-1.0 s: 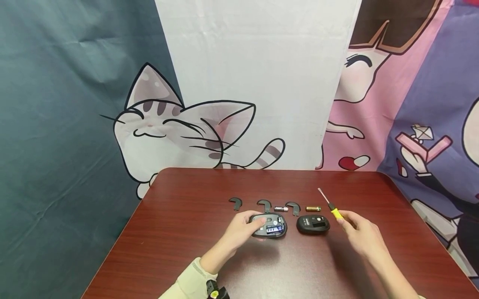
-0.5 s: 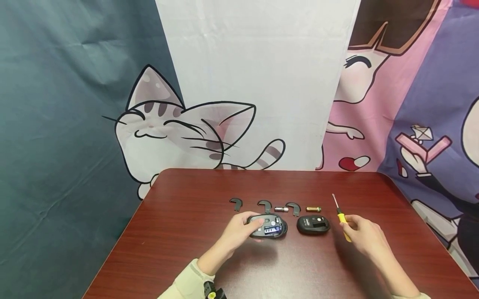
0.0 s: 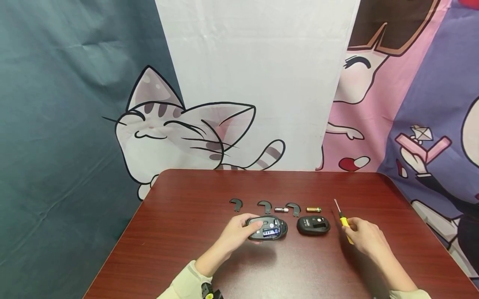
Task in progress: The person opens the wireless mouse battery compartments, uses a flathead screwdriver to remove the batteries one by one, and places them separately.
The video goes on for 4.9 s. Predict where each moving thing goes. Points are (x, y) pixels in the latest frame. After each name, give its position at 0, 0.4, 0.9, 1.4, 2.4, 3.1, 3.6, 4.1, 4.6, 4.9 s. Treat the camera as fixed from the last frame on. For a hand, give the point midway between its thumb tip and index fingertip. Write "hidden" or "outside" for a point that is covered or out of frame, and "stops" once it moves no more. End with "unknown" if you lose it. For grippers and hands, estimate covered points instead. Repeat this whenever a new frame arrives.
wireless mouse with grey underside: (265, 228) (265, 230) (263, 230) (262, 231) (257, 229) (252, 226) (250, 226) (248, 225) stops
blue and white battery: (271, 233) (271, 234) (269, 235) (268, 236) (263, 233) (259, 230) (256, 229) (253, 229) stops
left hand: (263, 222) (263, 224) (262, 226) (261, 227) (255, 224) (250, 222) (247, 221) (245, 221) stops
right hand: (346, 226) (348, 227) (350, 230) (351, 232) (347, 221) (322, 216) (305, 220) (294, 223) (281, 225) (275, 227)

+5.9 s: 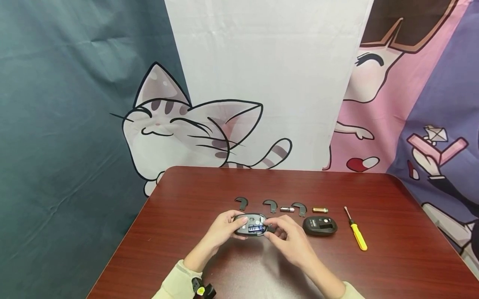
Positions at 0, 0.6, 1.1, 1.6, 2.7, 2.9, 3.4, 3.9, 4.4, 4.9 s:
wireless mouse with grey underside: (250, 225) (249, 225) (249, 226) (248, 225) (239, 220) (237, 220) (237, 222) stops
blue and white battery: (256, 228) (256, 229) (256, 230) (255, 228) (256, 221) (256, 218) (255, 210) (257, 203) stops
left hand: (247, 219) (247, 220) (247, 222) (246, 220) (236, 214) (234, 215) (233, 219) stops
right hand: (264, 232) (261, 232) (261, 234) (261, 232) (262, 224) (262, 221) (261, 213) (261, 206) (260, 204) (257, 205)

